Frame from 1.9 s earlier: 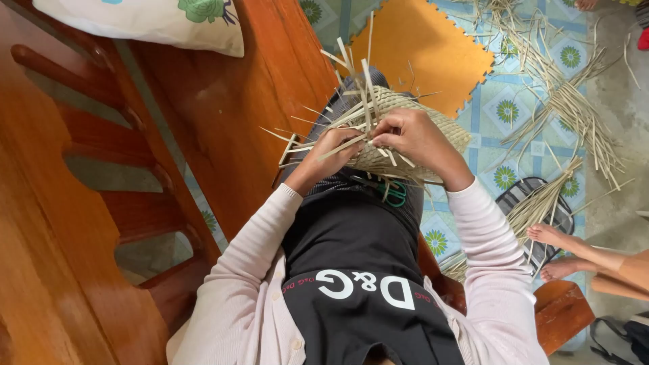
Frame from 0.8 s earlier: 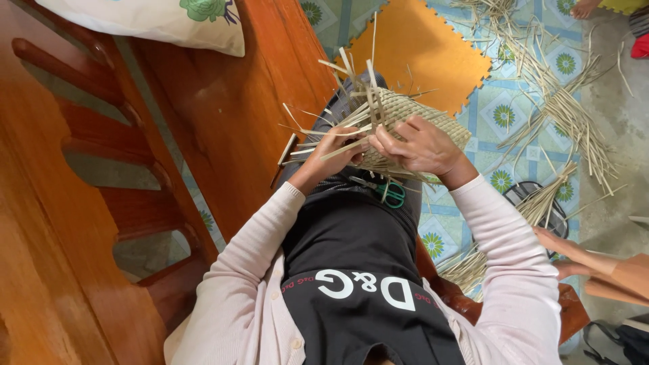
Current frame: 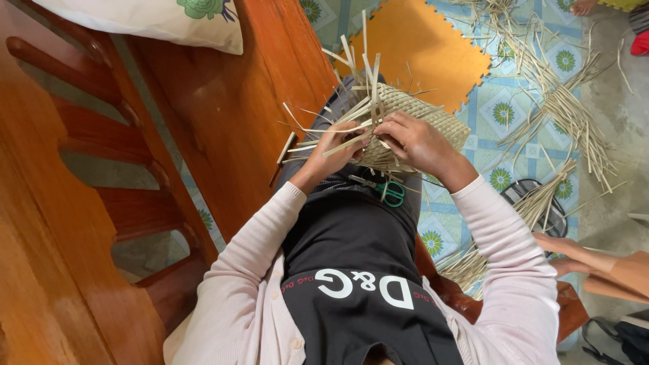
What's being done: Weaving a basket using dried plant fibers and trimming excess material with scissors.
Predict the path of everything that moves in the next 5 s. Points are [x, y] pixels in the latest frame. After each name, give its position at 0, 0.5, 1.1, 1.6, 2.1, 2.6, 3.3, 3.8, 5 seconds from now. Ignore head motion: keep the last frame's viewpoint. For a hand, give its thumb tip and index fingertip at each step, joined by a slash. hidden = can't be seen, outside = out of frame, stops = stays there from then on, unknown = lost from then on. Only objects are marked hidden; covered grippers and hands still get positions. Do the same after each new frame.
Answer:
left hand: [371, 138]/[369, 136] [369, 138]/[372, 132] [367, 142]/[368, 142] [371, 137]/[367, 139] [359, 139]/[363, 139] [364, 141]/[361, 158] [359, 138]/[363, 134] [369, 140]/[370, 144] [373, 140]/[372, 139]
right hand: [382, 138]/[377, 133] [380, 135]/[381, 133] [396, 121]/[394, 115] [375, 136]/[375, 130] [364, 141]/[363, 134] [368, 155]/[360, 147] [366, 134]/[364, 133] [370, 162]/[366, 155] [376, 155]/[374, 153]

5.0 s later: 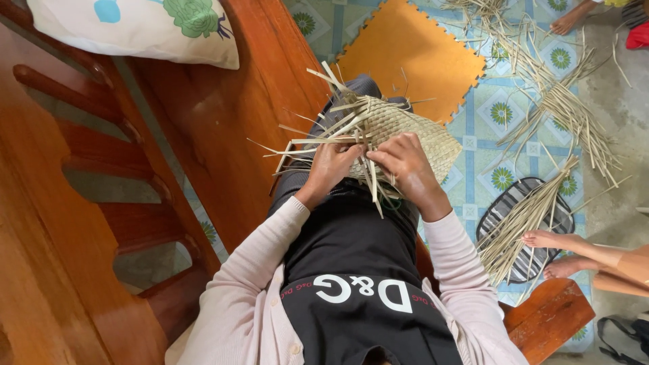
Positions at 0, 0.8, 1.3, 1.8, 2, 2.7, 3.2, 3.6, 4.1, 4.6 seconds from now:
left hand: [367, 146]/[366, 145] [371, 147]/[366, 151] [367, 151]/[370, 154] [369, 148]/[365, 147] [368, 147]/[365, 155] [349, 151]/[351, 149] [353, 151]/[352, 151] [355, 147]/[352, 146] [355, 145]/[354, 143] [355, 145]/[356, 142]
right hand: [371, 160]/[369, 158] [374, 140]/[368, 136] [380, 143]/[371, 145] [375, 145]/[375, 141] [393, 159]/[376, 159] [363, 161]/[359, 156] [356, 148]/[359, 146] [363, 157]/[357, 152] [373, 155]/[357, 141] [371, 160]/[366, 150]

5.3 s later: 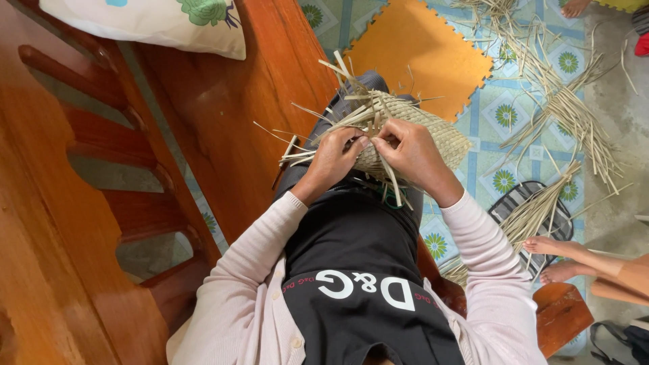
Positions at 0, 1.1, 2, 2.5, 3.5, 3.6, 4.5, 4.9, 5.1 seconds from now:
partly woven straw basket: [406, 135] [406, 136] [406, 139] [405, 138] [407, 140] [406, 142] [403, 147] stops
left hand: [367, 139]/[368, 136] [360, 146]/[365, 141] [362, 147]/[369, 140] [365, 145]/[369, 141] [372, 147]/[375, 145] [372, 147]/[373, 144] [373, 149]/[372, 153] [370, 157]/[367, 159] [370, 153]/[362, 161]
right hand: [374, 143]/[379, 141] [367, 142]/[368, 133] [365, 137]/[375, 130] [377, 155]/[369, 149] [383, 158]/[376, 153] [382, 151]/[373, 148] [386, 162]/[375, 155] [375, 164]/[375, 154] [372, 166]/[372, 156]

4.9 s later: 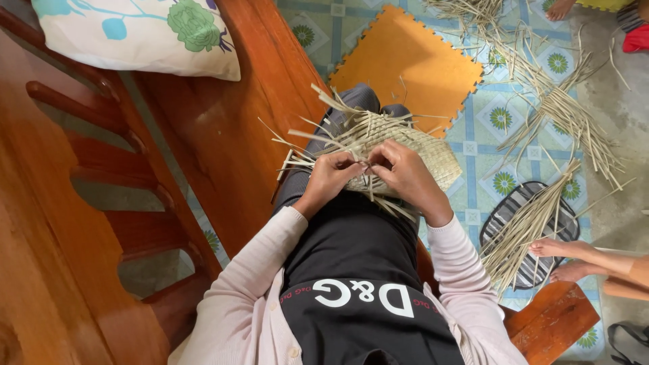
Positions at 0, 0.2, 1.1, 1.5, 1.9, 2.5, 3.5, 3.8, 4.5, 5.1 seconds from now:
partly woven straw basket: [396, 156] [394, 156] [396, 152] [391, 150] [391, 153] [389, 153] [386, 150] [386, 140] [372, 122] [380, 130]
green-handled scissors: [388, 205] [388, 205] [388, 205] [388, 205] [388, 205] [388, 205] [388, 205] [388, 205] [374, 196] [412, 189]
left hand: [364, 166]/[362, 167] [364, 162]/[357, 170] [351, 165]/[353, 163] [352, 162]/[354, 157] [352, 162]/[358, 159] [353, 162]/[358, 159] [362, 156]/[357, 154] [361, 134]/[357, 133] [333, 127]/[334, 127] [348, 140]/[349, 137]
right hand: [369, 172]/[368, 162] [367, 174]/[366, 164] [360, 167]/[359, 163] [375, 146]/[375, 145] [388, 161]/[385, 147] [374, 127]/[376, 124] [407, 107]/[409, 108] [409, 158]/[410, 154] [385, 199]/[382, 194] [428, 196]/[406, 180]

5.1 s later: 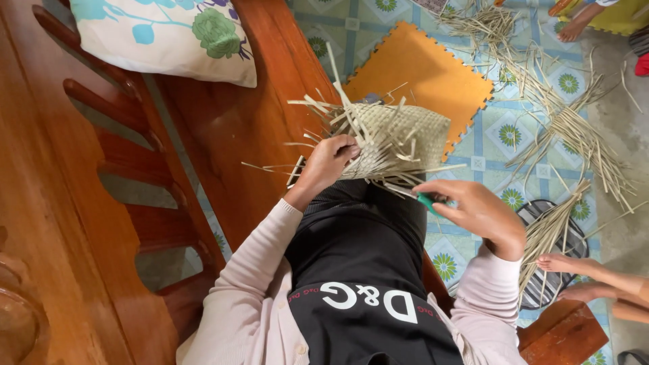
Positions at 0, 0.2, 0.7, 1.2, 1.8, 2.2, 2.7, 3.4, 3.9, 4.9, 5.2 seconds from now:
partly woven straw basket: [389, 140] [387, 153] [380, 156] [380, 157] [381, 155] [382, 154] [384, 157] [385, 155] [387, 155] [365, 77] [354, 74]
green-handled scissors: [419, 198] [419, 182] [400, 161] [392, 153] [392, 150] [391, 151] [394, 155] [394, 155] [398, 155] [375, 196] [384, 196]
left hand: [358, 148]/[359, 145] [362, 153]/[364, 150] [354, 158]/[359, 157] [352, 158]/[359, 155] [354, 158]/[361, 150] [354, 157]/[360, 149] [356, 159]/[364, 152] [357, 159]/[363, 151] [360, 161]/[368, 152] [334, 82]/[335, 81] [305, 63]/[303, 71]
right hand: [435, 206]/[414, 189] [435, 199]/[415, 168] [416, 171]/[401, 148] [409, 162]/[397, 151] [411, 154]/[395, 143] [409, 156]/[396, 145] [410, 162]/[399, 149] [410, 163]/[399, 150] [414, 162]/[402, 151] [387, 200]/[383, 196] [322, 170]/[312, 169]

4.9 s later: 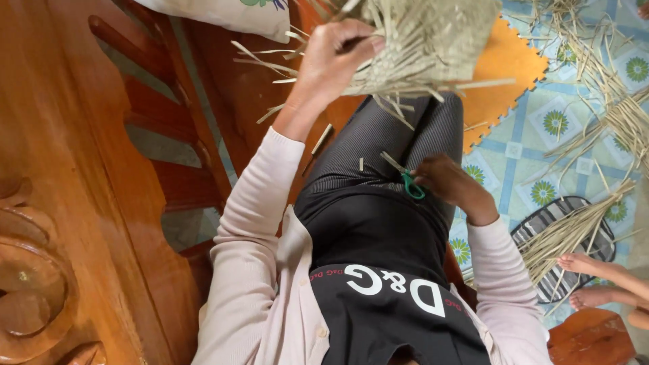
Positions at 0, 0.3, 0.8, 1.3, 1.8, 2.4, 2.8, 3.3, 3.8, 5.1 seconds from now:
partly woven straw basket: [421, 41] [411, 36] [402, 69] [422, 80] [446, 118] [441, 105] stops
green-handled scissors: [406, 177] [415, 179] [434, 181] stops
thin dark weaving stick: [312, 162] [312, 162] [320, 167] [327, 172] [440, 157] [424, 156] [422, 157] [425, 156] [421, 153] [424, 150]
left hand: [384, 44]/[384, 43] [355, 17]/[351, 27] [370, 58]/[374, 58] [400, 90]/[395, 72] [398, 128]/[397, 119] [392, 121]/[391, 114] [381, 121]/[384, 112] [385, 119]/[387, 112] [403, 127]/[397, 116] [395, 124]/[399, 123]
right hand: [415, 182]/[411, 177] [350, 142]/[339, 140] [316, 138]/[305, 132] [342, 173]/[328, 171] [444, 160]/[440, 152] [434, 156]/[425, 146] [432, 158]/[423, 152] [433, 156]/[425, 152] [427, 153]/[419, 143] [429, 148]/[420, 139]

